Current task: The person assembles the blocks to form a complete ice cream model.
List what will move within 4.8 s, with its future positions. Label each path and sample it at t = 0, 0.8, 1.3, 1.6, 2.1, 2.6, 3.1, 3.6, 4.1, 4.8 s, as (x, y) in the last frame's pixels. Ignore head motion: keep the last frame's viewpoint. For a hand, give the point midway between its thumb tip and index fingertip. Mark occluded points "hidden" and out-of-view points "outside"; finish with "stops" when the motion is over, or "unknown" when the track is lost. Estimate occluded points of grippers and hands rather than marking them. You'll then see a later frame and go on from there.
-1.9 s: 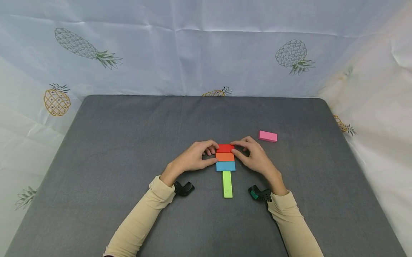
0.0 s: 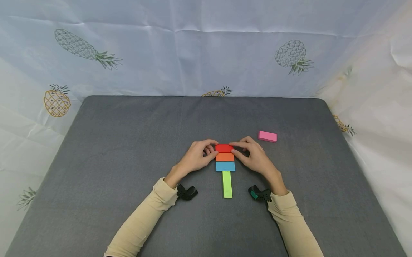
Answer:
right hand: (231, 150) (231, 149) (249, 141) (263, 136) (269, 135) (269, 137) (268, 138) (269, 138) (268, 138) (263, 136)

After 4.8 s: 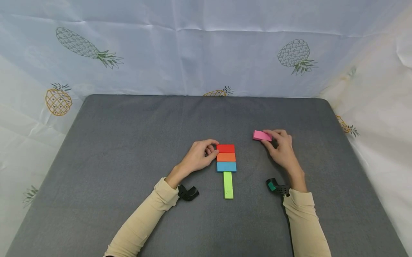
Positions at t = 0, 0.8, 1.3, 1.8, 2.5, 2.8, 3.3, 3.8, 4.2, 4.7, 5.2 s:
pink rectangular block: (263, 136) (248, 137) (242, 139) (240, 140) (237, 141) (236, 141) (235, 140) (235, 141) (233, 141) (229, 141) (227, 141)
right hand: (265, 137) (250, 138) (243, 141) (241, 142) (239, 142) (238, 142) (242, 141) (245, 141) (242, 142) (239, 142) (238, 142)

